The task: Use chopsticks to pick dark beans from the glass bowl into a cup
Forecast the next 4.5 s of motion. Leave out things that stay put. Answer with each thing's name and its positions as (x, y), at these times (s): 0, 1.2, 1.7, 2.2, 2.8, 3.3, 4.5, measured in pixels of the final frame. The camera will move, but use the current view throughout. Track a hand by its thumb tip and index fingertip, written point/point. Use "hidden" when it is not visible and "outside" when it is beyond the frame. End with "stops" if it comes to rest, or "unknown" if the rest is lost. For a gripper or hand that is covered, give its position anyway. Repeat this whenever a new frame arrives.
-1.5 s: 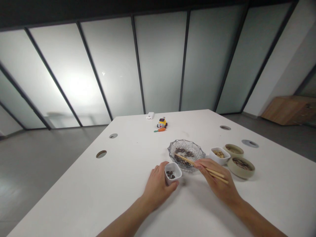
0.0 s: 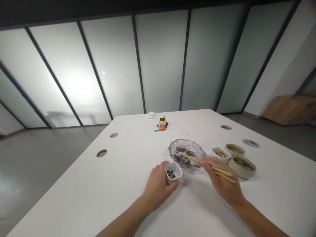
pair of wooden chopsticks: (208, 167) (214, 160) (209, 160) (204, 162) (208, 163) (206, 167) (202, 167)
right hand: (204, 163)/(200, 165) (212, 157)/(208, 158) (207, 158)/(204, 159) (202, 161)/(200, 162) (206, 160)/(203, 163) (204, 164)/(200, 168) (200, 166)/(196, 166)

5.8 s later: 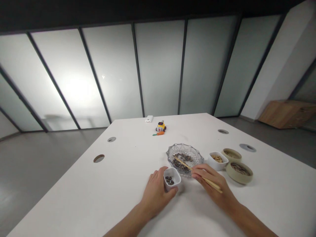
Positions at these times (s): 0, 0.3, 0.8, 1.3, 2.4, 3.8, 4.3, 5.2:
pair of wooden chopsticks: (197, 174) (208, 165) (213, 169) (220, 173) (206, 169) (201, 171) (210, 164) (209, 169)
right hand: (195, 176)/(191, 177) (208, 162)/(203, 164) (220, 158)/(212, 165) (219, 165)/(214, 173) (202, 166)/(199, 168) (199, 170)/(195, 172) (213, 158)/(208, 161) (210, 162)/(204, 167)

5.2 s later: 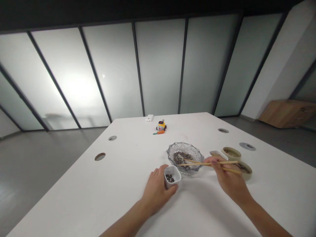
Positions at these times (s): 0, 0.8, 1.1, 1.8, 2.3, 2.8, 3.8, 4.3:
pair of wooden chopsticks: (209, 165) (202, 169) (201, 170) (199, 170) (199, 170) (204, 166) (209, 163) (210, 163)
right hand: (210, 158)/(205, 164) (201, 167)/(198, 169) (199, 167)/(197, 171) (196, 169)/(194, 169) (197, 168)/(194, 171) (203, 163)/(200, 166) (207, 161)/(206, 163) (209, 161)/(205, 162)

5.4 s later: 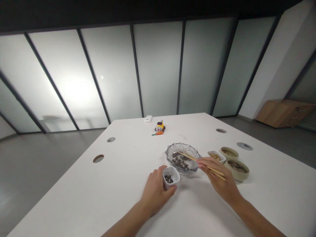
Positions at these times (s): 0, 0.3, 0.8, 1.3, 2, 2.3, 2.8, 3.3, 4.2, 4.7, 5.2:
pair of wooden chopsticks: (202, 165) (201, 166) (198, 167) (201, 167) (200, 167) (205, 168) (204, 167) (199, 171) stops
right hand: (200, 166)/(196, 165) (198, 166)/(195, 167) (197, 169)/(192, 167) (198, 167)/(195, 167) (199, 165)/(196, 167) (204, 163)/(200, 167) (204, 165)/(201, 167) (196, 169)/(193, 172) stops

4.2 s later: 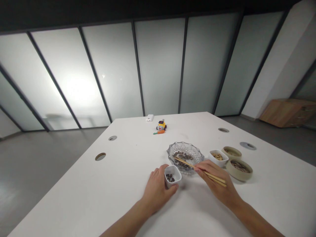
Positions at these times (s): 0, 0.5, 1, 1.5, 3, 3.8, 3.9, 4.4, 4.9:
pair of wooden chopsticks: (199, 170) (202, 170) (202, 170) (199, 172) (201, 170) (201, 171) (202, 171) (200, 172) (209, 169)
right hand: (197, 169)/(194, 171) (199, 168)/(197, 170) (199, 168)/(196, 170) (196, 171)/(192, 172) (199, 168)/(194, 170) (198, 169)/(195, 172) (200, 168)/(195, 171) (198, 169)/(194, 172) (207, 165)/(201, 169)

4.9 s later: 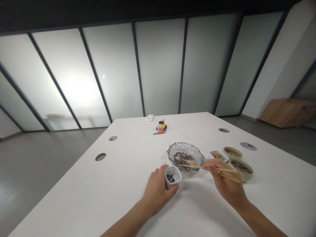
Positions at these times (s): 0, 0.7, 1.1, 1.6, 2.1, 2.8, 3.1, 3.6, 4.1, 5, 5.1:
pair of wooden chopsticks: (210, 169) (206, 167) (204, 170) (206, 167) (204, 169) (213, 159) (211, 161) (205, 165) (205, 165) (203, 170) (207, 169)
small white square cup: (173, 176) (173, 176) (173, 177) (173, 176) (173, 177) (171, 174) (170, 173) (168, 172) (170, 174) (174, 180) (174, 180)
dark bean: hidden hidden hidden hidden hidden (175, 151) (171, 159) (169, 166) hidden hidden hidden
left hand: (174, 187)/(171, 170) (174, 187)/(171, 170) (174, 188)/(171, 170) (175, 187)/(171, 170) (175, 188)/(171, 171) (173, 184)/(169, 167) (173, 182)/(168, 167) (171, 178)/(168, 164) (173, 183)/(169, 167) (176, 191)/(173, 176) (176, 191)/(173, 176)
right hand: (208, 164)/(202, 169) (203, 166)/(198, 167) (201, 167)/(197, 170) (203, 166)/(199, 163) (201, 166)/(198, 169) (220, 153)/(215, 157) (221, 153)/(216, 159) (214, 155)/(211, 159) (213, 154)/(212, 159) (203, 166)/(199, 169) (205, 165)/(201, 168)

